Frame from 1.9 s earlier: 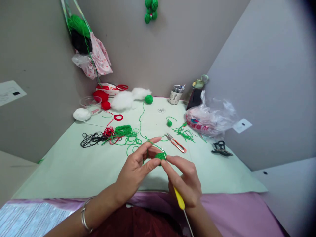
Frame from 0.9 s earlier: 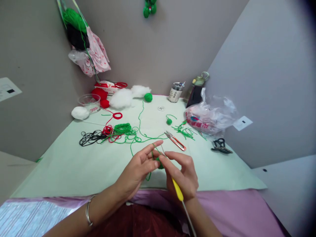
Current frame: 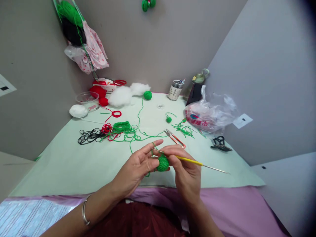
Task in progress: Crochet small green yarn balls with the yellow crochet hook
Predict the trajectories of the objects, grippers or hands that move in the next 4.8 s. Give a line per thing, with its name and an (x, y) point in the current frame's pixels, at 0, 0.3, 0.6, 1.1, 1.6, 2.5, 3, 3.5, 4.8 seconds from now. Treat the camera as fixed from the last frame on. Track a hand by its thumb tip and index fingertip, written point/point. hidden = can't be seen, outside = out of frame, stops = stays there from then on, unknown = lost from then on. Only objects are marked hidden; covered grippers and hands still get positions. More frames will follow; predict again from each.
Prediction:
yellow crochet hook: (193, 162) (190, 154) (192, 150) (198, 156) (197, 170) (184, 194) (197, 158) (176, 187) (189, 152)
small green crochet ball in progress: (162, 163) (159, 160) (157, 162) (155, 161) (155, 162) (158, 163) (155, 163) (157, 160) (156, 166)
left hand: (162, 159)/(164, 140) (164, 164)/(162, 139) (163, 165)/(163, 141) (161, 163)/(162, 140) (162, 162)/(161, 142) (160, 154)/(165, 143) (161, 169)/(161, 140) (164, 160)/(161, 139) (168, 174)/(165, 145)
right hand: (171, 154)/(166, 153) (174, 152)/(168, 153) (179, 151)/(171, 155) (177, 156)/(168, 158) (169, 165)/(161, 166) (167, 167)/(160, 163) (182, 158)/(176, 160) (165, 162)/(160, 157) (176, 154)/(168, 158)

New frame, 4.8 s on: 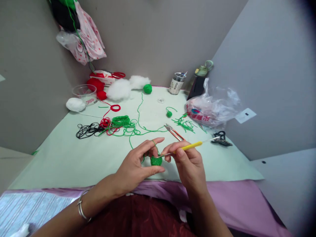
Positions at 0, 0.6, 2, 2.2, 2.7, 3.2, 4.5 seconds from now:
yellow crochet hook: (191, 146) (194, 153) (187, 181) (203, 153) (195, 157) (189, 147) (190, 150)
left hand: (168, 168)/(166, 140) (166, 170)/(166, 142) (162, 152)/(169, 142) (158, 150)/(166, 143) (170, 174)/(168, 142) (167, 173)/(169, 146) (165, 171)/(169, 146)
right hand: (177, 149)/(168, 152) (173, 156)/(165, 162) (167, 160)/(162, 154) (186, 148)/(181, 148) (173, 153)/(169, 154) (177, 149)/(169, 152) (174, 154)/(167, 158)

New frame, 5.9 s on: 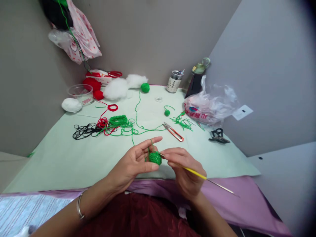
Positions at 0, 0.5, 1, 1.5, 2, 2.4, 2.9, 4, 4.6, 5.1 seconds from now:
yellow crochet hook: (196, 174) (195, 153) (198, 156) (182, 148) (186, 149) (176, 189) (196, 155) (186, 152) (191, 151) (192, 174)
small green crochet ball in progress: (155, 158) (152, 159) (159, 159) (157, 161) (157, 164) (157, 159) (155, 159) (157, 165) (155, 163) (153, 161)
left hand: (162, 166)/(161, 137) (153, 166)/(164, 143) (164, 166)/(167, 145) (162, 166)/(167, 150) (161, 166)/(164, 142) (163, 162)/(161, 140) (156, 158)/(164, 144) (166, 174)/(166, 143) (163, 169)/(163, 142) (160, 164)/(162, 144)
right hand: (169, 160)/(164, 158) (178, 153)/(174, 154) (178, 155)/(173, 156) (172, 148)/(168, 152) (173, 151)/(169, 154) (162, 166)/(157, 159) (180, 152)/(175, 153) (170, 153)/(166, 154) (176, 154)/(169, 156) (166, 166)/(157, 164)

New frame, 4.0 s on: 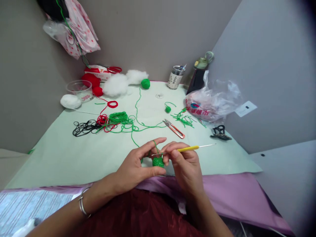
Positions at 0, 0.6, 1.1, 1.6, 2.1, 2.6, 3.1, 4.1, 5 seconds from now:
yellow crochet hook: (188, 149) (192, 148) (193, 171) (178, 191) (193, 155) (173, 186) (196, 149) (194, 154) (197, 153)
small green crochet ball in progress: (158, 162) (156, 160) (154, 158) (157, 155) (151, 160) (158, 161) (153, 157) stops
left hand: (167, 171)/(166, 140) (164, 166)/(164, 139) (160, 161)/(163, 141) (160, 153)/(162, 139) (155, 164)/(159, 139) (161, 157)/(162, 138) (156, 155)/(164, 144) (158, 163)/(164, 145) (160, 164)/(162, 143)
right hand: (170, 150)/(167, 151) (177, 151)/(170, 152) (166, 162)/(158, 161) (163, 165)/(154, 160) (176, 154)/(171, 156) (162, 160)/(154, 154) (184, 148)/(178, 150) (172, 154)/(165, 156) (180, 152)/(174, 152)

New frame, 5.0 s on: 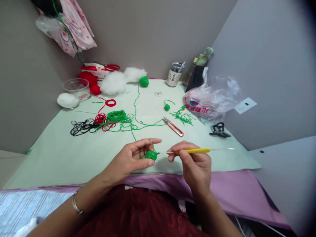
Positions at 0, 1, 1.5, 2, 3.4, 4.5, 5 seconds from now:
yellow crochet hook: (196, 151) (195, 146) (189, 146) (191, 146) (195, 149) (194, 154) (192, 147)
small green crochet ball in progress: (151, 156) (153, 157) (155, 159) (153, 159) (153, 158) (160, 160) (155, 159)
left hand: (158, 162)/(161, 141) (154, 154)/(165, 145) (164, 170)/(166, 142) (162, 168)/(167, 146) (155, 155)/(166, 146) (162, 159)/(166, 141) (165, 166)/(167, 141)
right hand: (179, 150)/(173, 150) (183, 145)/(178, 148) (173, 148)/(165, 150) (175, 150)/(167, 152) (180, 149)/(174, 150) (179, 153)/(173, 154) (176, 149)/(169, 150)

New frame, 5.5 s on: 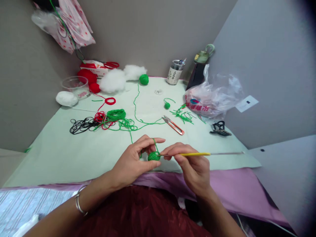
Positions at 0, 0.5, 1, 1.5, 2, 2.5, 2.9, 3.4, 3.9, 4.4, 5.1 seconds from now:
yellow crochet hook: (197, 155) (176, 191) (199, 154) (195, 146) (191, 155) (191, 149) (189, 146) (193, 152) (173, 191) (195, 184) (196, 154)
small green crochet ball in progress: (154, 157) (159, 152) (153, 154) (156, 158) (157, 157) (156, 159) (156, 158) (153, 158) (155, 156) (157, 160) (153, 156)
left hand: (162, 162)/(166, 140) (161, 151)/(163, 138) (159, 158)/(161, 138) (156, 152)/(166, 140) (162, 163)/(165, 139) (166, 167)/(164, 135) (169, 168)/(165, 139) (167, 164)/(164, 140) (161, 159)/(164, 139) (166, 166)/(164, 137) (162, 165)/(159, 133)
right hand: (174, 153)/(166, 154) (163, 164)/(156, 159) (180, 151)/(175, 151) (179, 148)/(173, 149) (172, 153)/(165, 153) (172, 148)/(167, 149) (173, 146)/(167, 147) (172, 152)/(163, 155) (161, 166)/(151, 157) (170, 166)/(166, 161) (179, 151)/(173, 151)

